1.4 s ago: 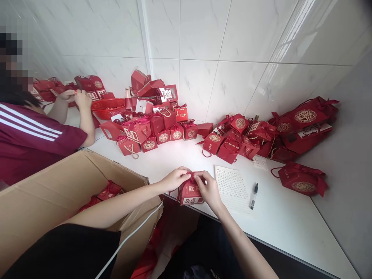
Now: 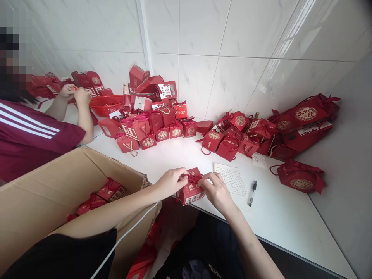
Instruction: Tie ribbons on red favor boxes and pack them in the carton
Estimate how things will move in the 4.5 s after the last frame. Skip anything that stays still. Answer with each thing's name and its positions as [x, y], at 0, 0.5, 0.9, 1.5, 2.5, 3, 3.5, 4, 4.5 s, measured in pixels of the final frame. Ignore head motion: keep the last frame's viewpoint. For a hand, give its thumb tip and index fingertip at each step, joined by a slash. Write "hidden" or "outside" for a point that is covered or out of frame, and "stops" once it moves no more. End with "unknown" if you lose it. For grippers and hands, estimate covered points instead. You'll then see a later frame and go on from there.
red favor box with ribbon bow and gold characters: [191, 188] [194, 188] [191, 187] [192, 188] [194, 192] stops
left hand: [187, 178]/[187, 180] [187, 184]/[183, 188] [185, 178]/[180, 187] [187, 180]/[182, 185] [187, 183]/[183, 188] [188, 185]/[186, 184] [195, 185]/[197, 185] [193, 185]/[188, 181] [189, 186]/[182, 189]
right hand: [205, 181]/[198, 184] [207, 178]/[209, 186] [200, 182]/[206, 190] [202, 182]/[205, 188] [194, 185]/[191, 185] [213, 174]/[210, 179] [207, 170]/[208, 174] [207, 181]/[216, 194] [208, 183]/[214, 193]

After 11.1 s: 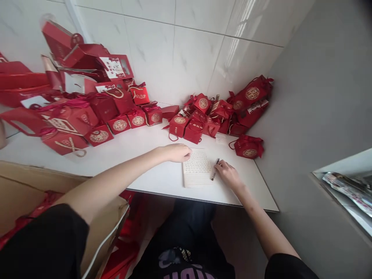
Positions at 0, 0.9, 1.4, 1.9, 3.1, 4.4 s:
black and clear pen: [215, 170] [232, 171] [233, 172] [233, 172] [225, 171] [225, 172]
small red favor box with round gold emblem and cord handle: [178, 126] [178, 126] [178, 126] [178, 126] [176, 126] [165, 138]
left hand: [187, 157]/[188, 160] [211, 169]/[208, 160] [212, 170]/[208, 160] [212, 170]/[208, 160] [182, 135]/[178, 131] [160, 146]/[147, 132]
right hand: [220, 169]/[216, 170] [216, 165]/[221, 173] [216, 167]/[222, 174] [217, 167]/[222, 174] [233, 166]/[238, 159] [229, 168]/[227, 164]

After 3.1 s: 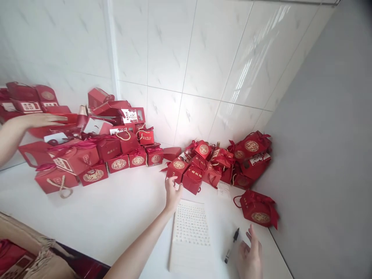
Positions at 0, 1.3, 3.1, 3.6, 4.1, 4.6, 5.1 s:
black and clear pen: [232, 245] [232, 245] hidden outside [202, 256] [203, 246] [202, 247]
small red favor box with round gold emblem and cord handle: [177, 170] [163, 182] hidden hidden hidden hidden hidden
left hand: [180, 183]/[177, 177] [154, 195]/[144, 175] unknown
right hand: [242, 239]/[249, 226] [237, 242]/[234, 233] unknown

